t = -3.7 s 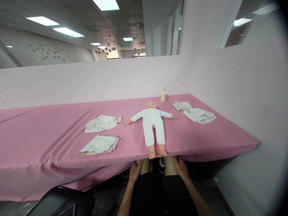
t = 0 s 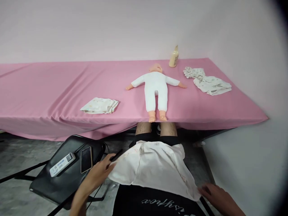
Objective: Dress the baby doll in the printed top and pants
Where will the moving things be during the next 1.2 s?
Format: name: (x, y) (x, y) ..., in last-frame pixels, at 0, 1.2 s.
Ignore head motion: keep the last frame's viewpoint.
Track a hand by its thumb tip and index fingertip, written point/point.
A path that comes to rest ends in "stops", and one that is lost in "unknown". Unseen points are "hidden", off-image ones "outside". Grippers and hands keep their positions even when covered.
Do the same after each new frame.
left hand: (117, 164)/(117, 156) (141, 142)/(144, 143)
right hand: (197, 182)/(201, 186) (171, 156)/(175, 158)

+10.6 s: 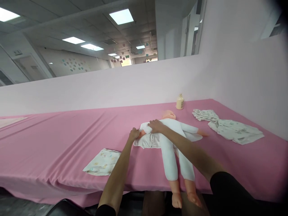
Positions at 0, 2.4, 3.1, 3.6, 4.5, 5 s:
white printed baby top: hidden (156, 129) (160, 126) (161, 125) (175, 131) (183, 135)
right hand: (152, 132)/(149, 127) (161, 117)/(160, 115) (193, 122)/(193, 121) (204, 138)/(203, 133) unknown

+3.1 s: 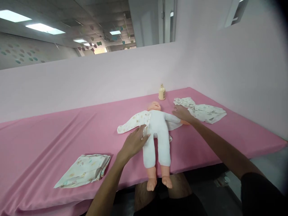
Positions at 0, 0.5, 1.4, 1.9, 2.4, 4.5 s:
white printed baby top: (143, 121) (144, 119) (158, 123) (166, 125) (165, 127) (163, 127)
left hand: (150, 135)/(148, 127) (175, 124)/(176, 119) (170, 113)/(169, 108) (169, 114)/(168, 110) (169, 113)/(167, 109) (176, 112)/(175, 110)
right hand: (173, 111)/(174, 110) (184, 124)/(182, 120) unknown

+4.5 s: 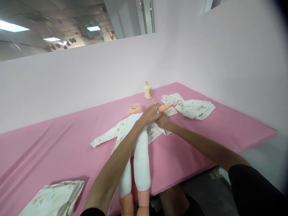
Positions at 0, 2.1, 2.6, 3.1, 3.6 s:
white printed baby top: (152, 131) (155, 126) (150, 124) (128, 130) (129, 134)
baby doll with white body: (136, 131) (139, 132) (138, 136) (134, 138) (134, 138)
left hand: (162, 113)/(161, 111) (151, 117)/(152, 116) (143, 123)/(141, 118) (123, 142)/(125, 137) (123, 153)/(124, 145)
right hand: (156, 116)/(154, 117) (153, 112)/(150, 112) (159, 129)/(163, 127) (140, 123)/(145, 124) (148, 147)/(155, 144)

